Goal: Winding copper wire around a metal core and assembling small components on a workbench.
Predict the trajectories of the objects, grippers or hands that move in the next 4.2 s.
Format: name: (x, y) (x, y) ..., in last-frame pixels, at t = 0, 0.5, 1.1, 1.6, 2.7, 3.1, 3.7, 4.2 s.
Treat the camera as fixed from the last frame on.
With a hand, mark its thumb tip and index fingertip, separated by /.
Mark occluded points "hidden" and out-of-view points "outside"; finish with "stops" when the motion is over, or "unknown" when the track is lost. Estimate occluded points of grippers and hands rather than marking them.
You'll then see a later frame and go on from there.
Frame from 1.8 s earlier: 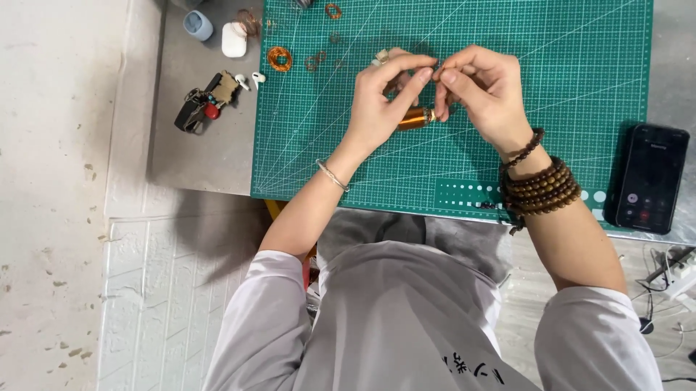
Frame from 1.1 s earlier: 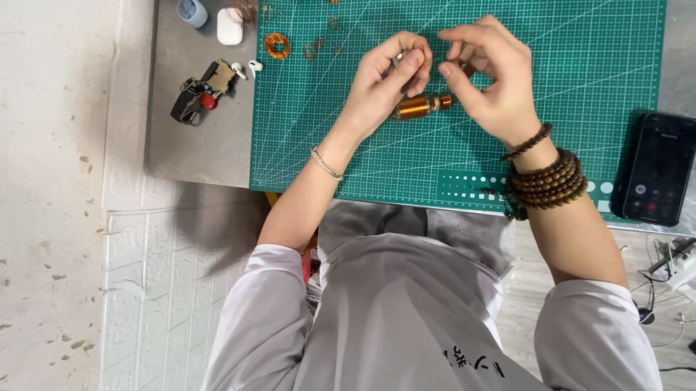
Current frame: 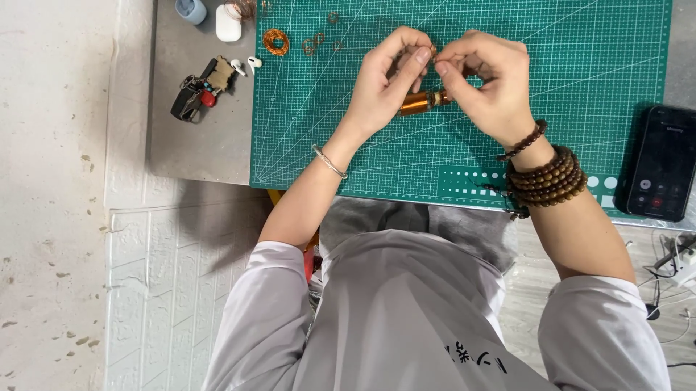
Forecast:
thin copper wire strand: (434, 52) (436, 48) (431, 46) (436, 52) (435, 62) (436, 56) (440, 57) (448, 37)
left hand: (428, 53)/(431, 59) (426, 54)/(429, 61) (421, 49)/(423, 55) (431, 54)/(434, 56) (430, 61)/(423, 89) (430, 60)/(430, 79) (430, 61)/(440, 73) (408, 37)/(424, 34)
right hand: (436, 60)/(437, 62) (457, 43)/(456, 55) (438, 58)/(434, 57) (431, 56)/(436, 60) (443, 62)/(446, 74) (446, 49)/(446, 61) (452, 49)/(451, 63) (456, 36)/(458, 48)

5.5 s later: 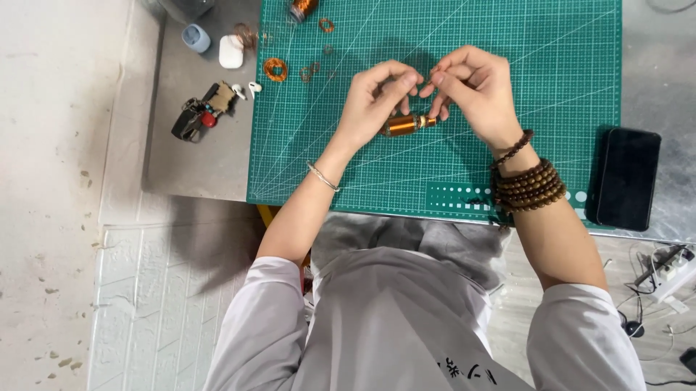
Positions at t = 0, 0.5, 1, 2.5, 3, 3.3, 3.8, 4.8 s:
thin copper wire strand: (425, 80) (428, 80) (425, 77) (413, 79) (436, 56) (453, 51) (442, 51) (422, 63)
left hand: (414, 80)/(422, 85) (420, 88)/(424, 83) (413, 86)/(411, 90) (396, 68)/(399, 68) (400, 80)/(399, 82) (398, 81)/(396, 82) (416, 83)/(398, 59) (408, 71)/(414, 71)
right hand: (433, 73)/(433, 77) (431, 73)/(428, 82) (446, 73)/(438, 77) (426, 105)/(427, 112) (484, 31)/(485, 20) (501, 26)/(500, 13) (465, 41)/(467, 31) (433, 67)/(435, 53)

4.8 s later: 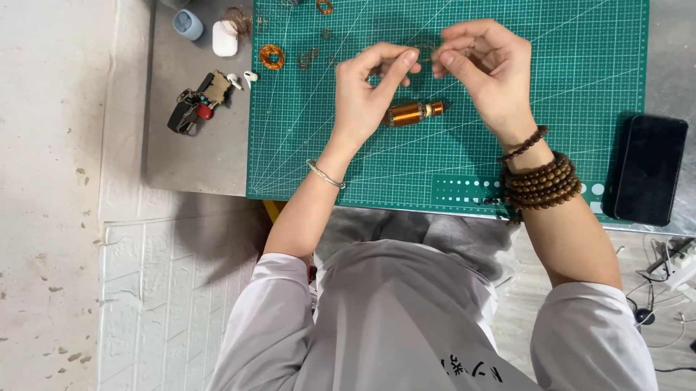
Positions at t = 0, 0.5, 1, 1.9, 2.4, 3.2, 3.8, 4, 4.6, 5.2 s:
thin copper wire strand: (426, 49) (422, 47) (438, 58) (444, 21) (453, 41) (428, 61) (389, 23) (445, 42) (447, 47) (434, 30)
left hand: (412, 58)/(418, 58) (407, 59)/(406, 68) (418, 80)/(401, 92) (362, 34)/(355, 49) (424, 56)/(422, 20) (406, 58)/(402, 68) (274, 26)/(278, 45) (342, 20)/(356, 14) (412, 49)/(425, 64) (342, 47)/(355, 52)
right hand: (439, 52)/(441, 37) (446, 47)/(444, 54) (465, 36)/(462, 41) outside/(539, 15) (466, 33)/(464, 38) (441, 55)/(438, 57) (490, 18)/(488, 24) (460, 37)/(461, 41) (469, 37)/(472, 49) outside/(525, 21)

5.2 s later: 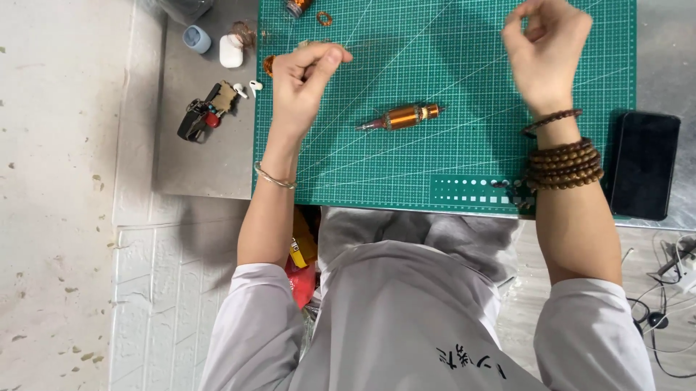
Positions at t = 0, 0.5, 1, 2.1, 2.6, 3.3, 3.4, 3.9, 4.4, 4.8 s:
thin copper wire strand: (426, 37) (425, 46) (425, 55) (415, 49) (404, 61) (422, 59) (420, 65) (415, 84) (406, 95) (388, 91)
left hand: (339, 54)/(352, 59) (379, 70)/(386, 75) (405, 59)/(407, 56) (397, 69)/(400, 57) (385, 56)/(384, 59) (381, 53)/(384, 27) (411, 74)/(413, 53) (395, 76)/(395, 78) (339, 104)/(343, 109) (289, 114)/(295, 119)
right hand: (514, 3)/(514, 27) (480, 21)/(468, 22) (446, 57)/(445, 61) (448, 38)/(436, 26) (423, 60)/(418, 72) (437, 54)/(431, 57) (429, 62)/(423, 65) (431, 77)/(426, 83) (465, 69)/(464, 78) (470, 54)/(470, 64)

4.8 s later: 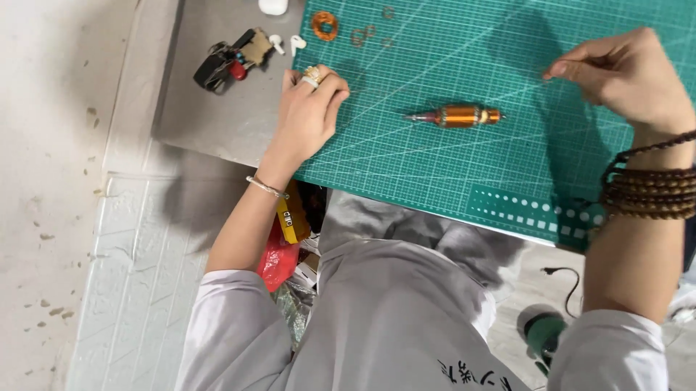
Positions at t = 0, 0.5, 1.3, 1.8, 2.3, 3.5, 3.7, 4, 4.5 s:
thin copper wire strand: (457, 85) (446, 49) (520, 34) (496, 39) (476, 47) (552, 87) (525, 95) (521, 89) (519, 82)
left hand: (342, 87)/(345, 94) (324, 75)/(333, 57) (450, 97)/(461, 56) (413, 66)/(410, 72) (392, 70)/(383, 77) (475, 95)/(478, 107) (499, 90)/(505, 102) (514, 93)/(518, 100) (503, 99)/(519, 90)
right hand: (554, 64)/(549, 74) (486, 11)/(484, 20) (553, 24)/(544, 38) (589, 5)/(593, 18) (567, 16)/(577, 41) unknown

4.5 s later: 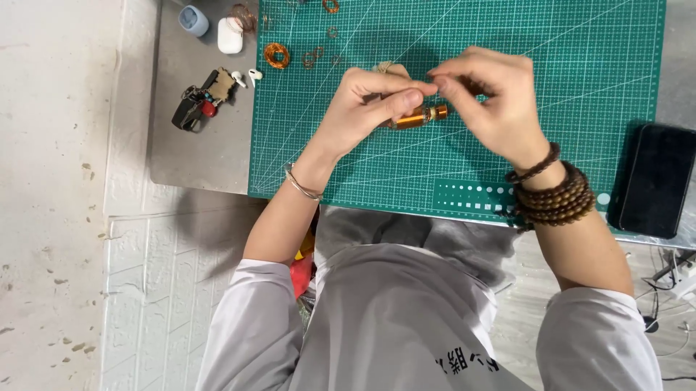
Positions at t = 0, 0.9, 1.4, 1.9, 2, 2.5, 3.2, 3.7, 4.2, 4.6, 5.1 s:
thin copper wire strand: (433, 80) (431, 92) (418, 88) (423, 95) (418, 96) (425, 98) (419, 101) (414, 100) (423, 102) (420, 102) (431, 79)
left hand: (419, 99)/(433, 88) (422, 108)/(432, 112) (417, 82)/(422, 70) (416, 98)/(424, 82) (409, 85)/(421, 86) (411, 119)/(426, 110) (402, 114)/(415, 127) (406, 98)/(416, 86) (417, 115)/(428, 110) (405, 103)/(417, 102) (402, 113)/(407, 109)
right hand: (433, 76)/(430, 76) (439, 85)/(437, 82) (422, 103)/(422, 98) (427, 104)/(428, 103) (425, 107)/(420, 106) (435, 93)/(428, 90) (431, 94)/(427, 91) (423, 106)/(418, 106) (429, 95)/(425, 94) (423, 107)/(418, 108) (463, 60)/(460, 66)

